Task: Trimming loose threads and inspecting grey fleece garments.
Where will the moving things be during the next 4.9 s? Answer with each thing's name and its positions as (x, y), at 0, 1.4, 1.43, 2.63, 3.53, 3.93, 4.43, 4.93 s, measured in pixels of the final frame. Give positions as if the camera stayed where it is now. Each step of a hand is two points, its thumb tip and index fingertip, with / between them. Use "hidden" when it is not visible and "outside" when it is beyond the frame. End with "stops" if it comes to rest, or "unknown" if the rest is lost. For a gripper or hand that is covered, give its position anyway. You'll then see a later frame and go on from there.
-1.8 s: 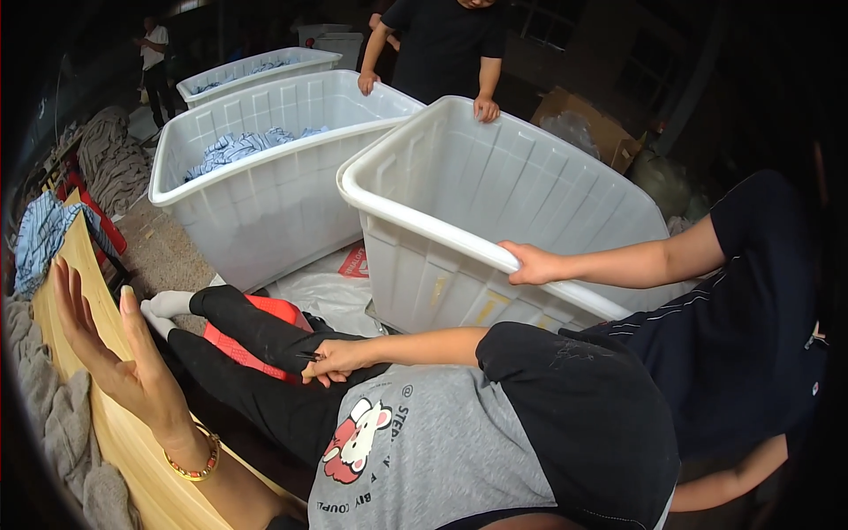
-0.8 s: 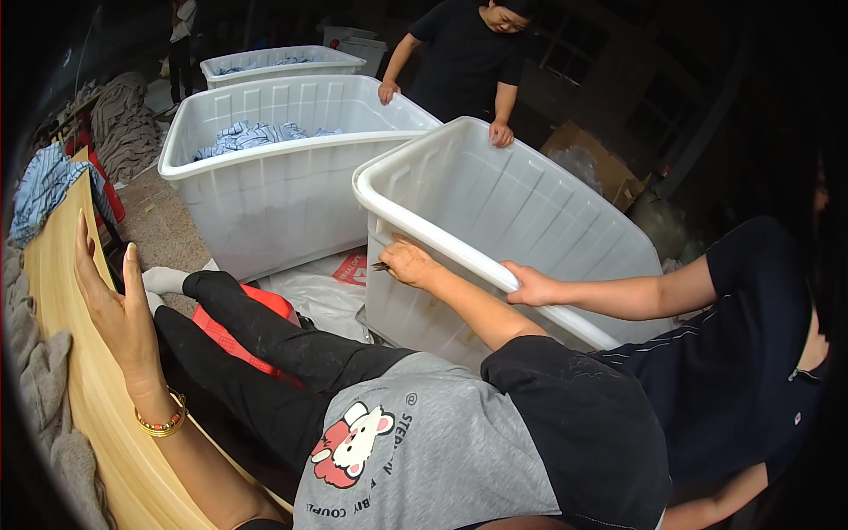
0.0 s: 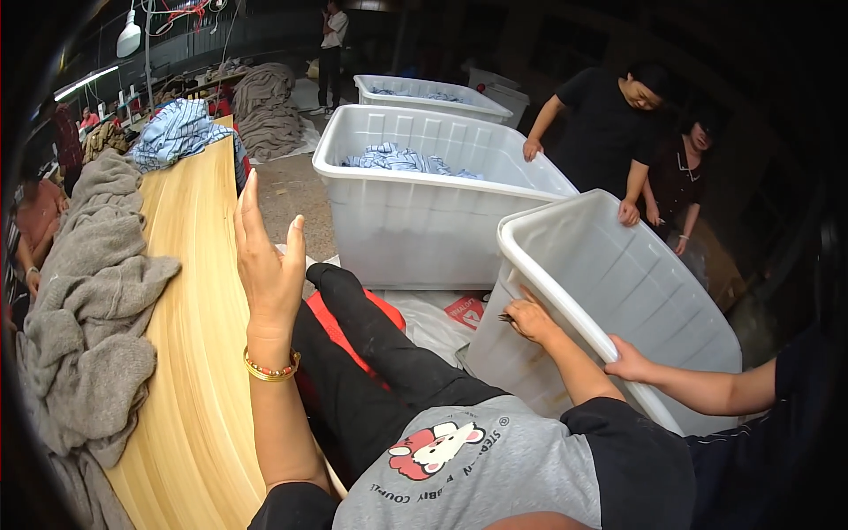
black thread snips: (507, 318) (515, 310) (517, 310) (504, 326) (435, 336) stops
left hand: (295, 218)/(254, 173) (301, 214)/(269, 178) (301, 215)/(268, 179) (277, 264)/(262, 238) (251, 311)/(253, 289) stops
right hand: (512, 320)/(508, 315) (519, 314)/(519, 310) (521, 314)/(521, 310) (506, 319)/(503, 317) (425, 334)/(423, 349) stops

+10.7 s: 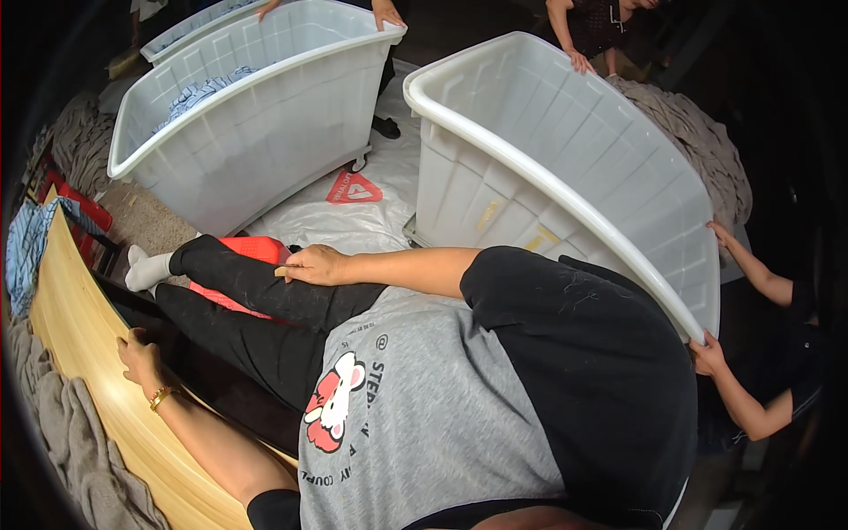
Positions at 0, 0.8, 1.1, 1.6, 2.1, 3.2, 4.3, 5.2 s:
black thread snips: (294, 250) (297, 237) (296, 234) (300, 235) (274, 251) (297, 242) stops
left hand: (146, 351)/(140, 332) (148, 342)/(141, 323) (146, 338)/(140, 319) (148, 342)/(141, 320) (148, 343)/(141, 329) (153, 335)/(144, 324) (155, 341)/(143, 329) (154, 331)/(146, 322)
right hand: (282, 274)/(294, 280) (288, 258)/(295, 266) (291, 252)/(295, 260) (290, 252)/(297, 261) (273, 256)/(284, 268) (287, 248)/(293, 262) (283, 251)/(289, 265) (286, 243)/(293, 260)

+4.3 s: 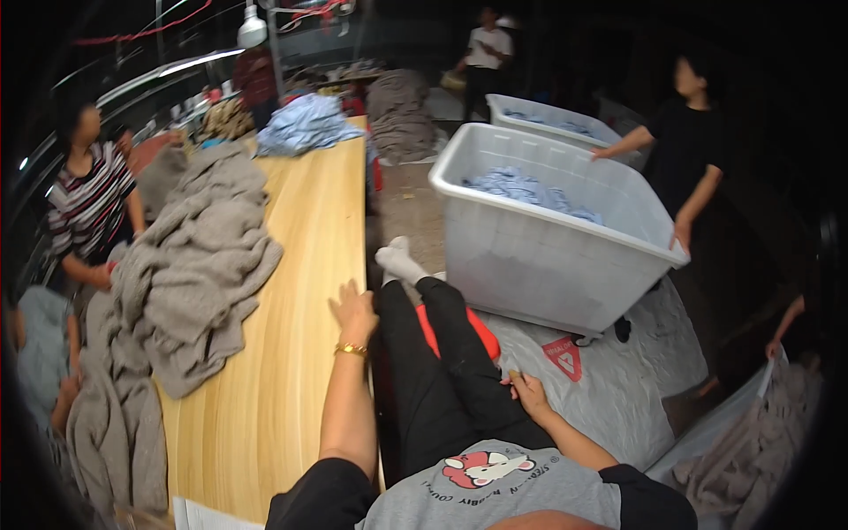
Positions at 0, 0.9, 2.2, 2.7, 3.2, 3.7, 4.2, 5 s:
black thread snips: (522, 378) (526, 375) (520, 376) (518, 374) (523, 374) (541, 393) (557, 411) (660, 464)
grey fleece garment with sparkly buttons: hidden hidden hidden hidden hidden (695, 407) (695, 407) (689, 429)
left hand: (369, 315)/(370, 299) (376, 310)/(377, 299) (368, 312)/(372, 302) (366, 314)/(370, 305) (366, 309)/(372, 299) (369, 320)/(378, 308) (376, 337)/(386, 323) (482, 355)/(489, 339)
right hand: (513, 373)/(504, 384) (518, 370)/(509, 383) (513, 374)/(506, 386) (514, 375)/(505, 387) (514, 372)/(508, 385) (532, 392)/(523, 404) (549, 410)/(540, 420) (659, 468)/(664, 467)

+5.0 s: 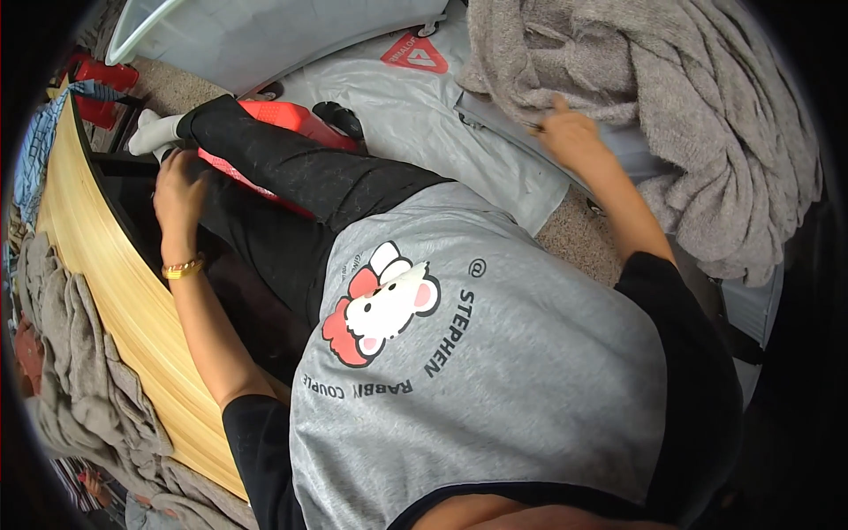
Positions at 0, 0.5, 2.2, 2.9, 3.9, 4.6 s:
black thread snips: (535, 127) (492, 99) (115, 181) (247, 128) (231, 119) (249, 97)
grey fleece garment with sparkly buttons: (543, 73) (520, 43) (179, 278) (226, 235) (226, 238) (242, 229)
left hand: (197, 173)/(190, 153) (417, 126)/(425, 66) (136, 310)/(134, 288) (204, 218)/(207, 210) (173, 218)/(183, 203) (186, 214)/(188, 193)
right hand: (536, 135)/(545, 130) (483, 111)/(480, 123) (120, 220)/(124, 221) (239, 164)/(239, 164) (222, 146)/(223, 149) (235, 124)/(238, 123)

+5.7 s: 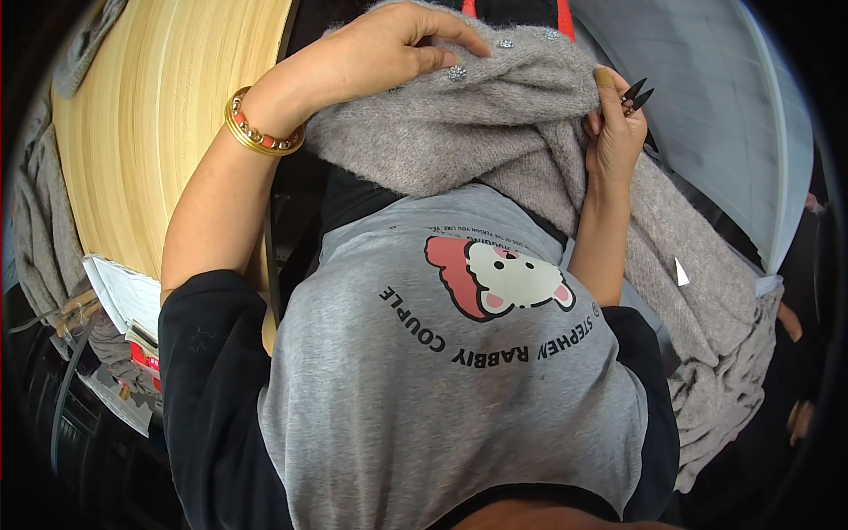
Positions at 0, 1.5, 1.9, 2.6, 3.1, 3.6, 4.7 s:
black thread snips: (633, 98) (470, 26) (429, 23) (353, 51) (393, 36) (422, 50) (415, 55)
grey fleece garment with sparkly buttons: (464, 126) (404, 104) (358, 106) (318, 132) (319, 140) (346, 130) (343, 124)
left hand: (462, 50)/(505, 40) outside outside (313, 22)/(324, 32) (295, 25)/(319, 24) (313, 35)/(328, 43) (304, 51)/(307, 44)
right hand: (601, 73)/(595, 67) (472, 43)/(458, 13) (418, 41)/(410, 12) (351, 68)/(336, 36) (357, 59)/(364, 18) (383, 72)/(383, 33) (378, 67)/(381, 31)

